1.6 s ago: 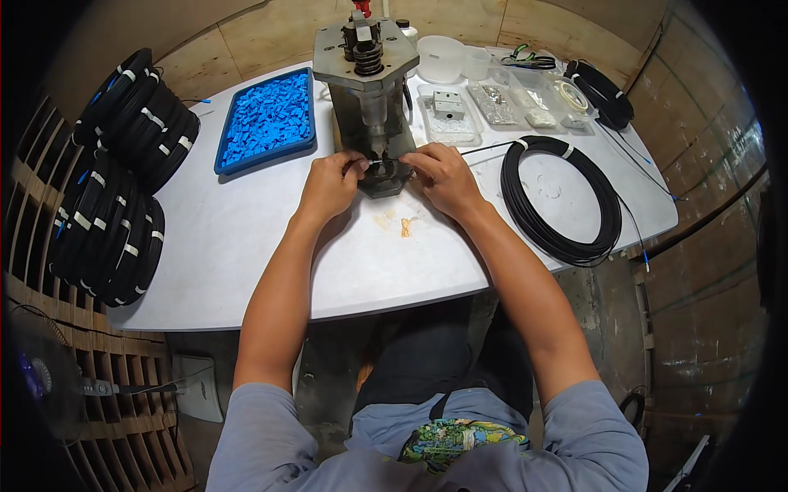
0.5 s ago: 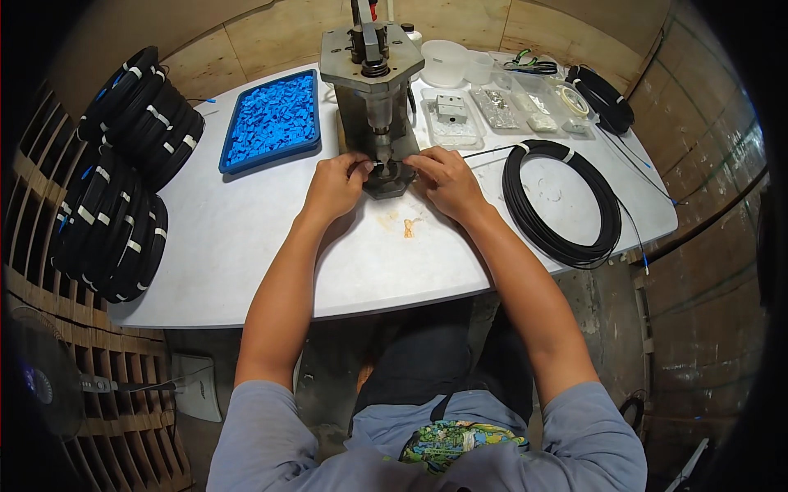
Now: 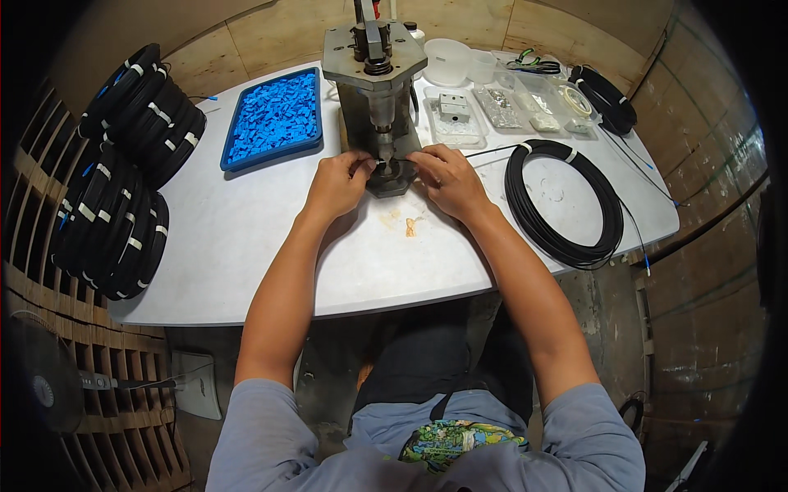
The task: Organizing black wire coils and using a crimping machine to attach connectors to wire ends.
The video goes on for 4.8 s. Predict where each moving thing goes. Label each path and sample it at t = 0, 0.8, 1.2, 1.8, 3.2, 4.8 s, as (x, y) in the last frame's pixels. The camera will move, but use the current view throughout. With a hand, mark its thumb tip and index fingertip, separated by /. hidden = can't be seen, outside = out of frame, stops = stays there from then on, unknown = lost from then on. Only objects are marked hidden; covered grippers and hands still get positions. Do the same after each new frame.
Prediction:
right hand: (422, 175)/(410, 157) (425, 181)/(411, 159) (425, 175)/(411, 157) (424, 171)/(414, 158) (428, 176)/(413, 159) (429, 171)/(426, 153)

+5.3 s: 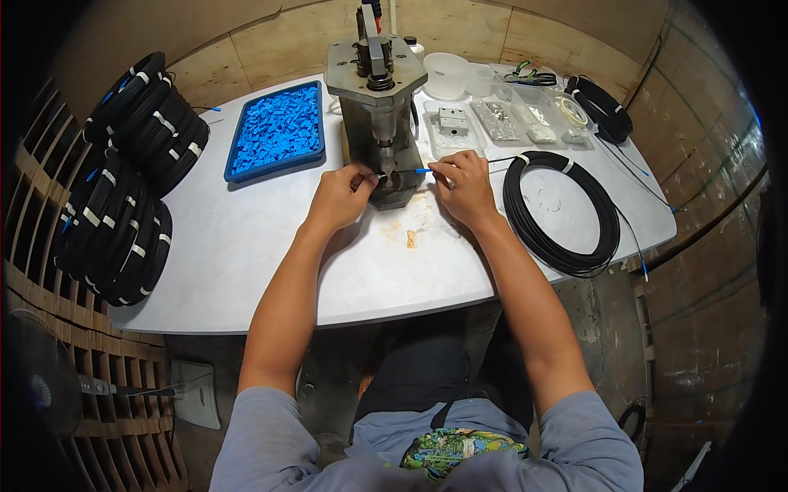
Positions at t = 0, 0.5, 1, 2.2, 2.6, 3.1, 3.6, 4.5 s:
right hand: (438, 178)/(432, 167) (436, 182)/(432, 169) (436, 180)/(432, 168) (436, 183)/(430, 169) (436, 181)/(431, 170) (424, 183)/(424, 168) (410, 188)/(411, 171) (412, 182)/(413, 174)

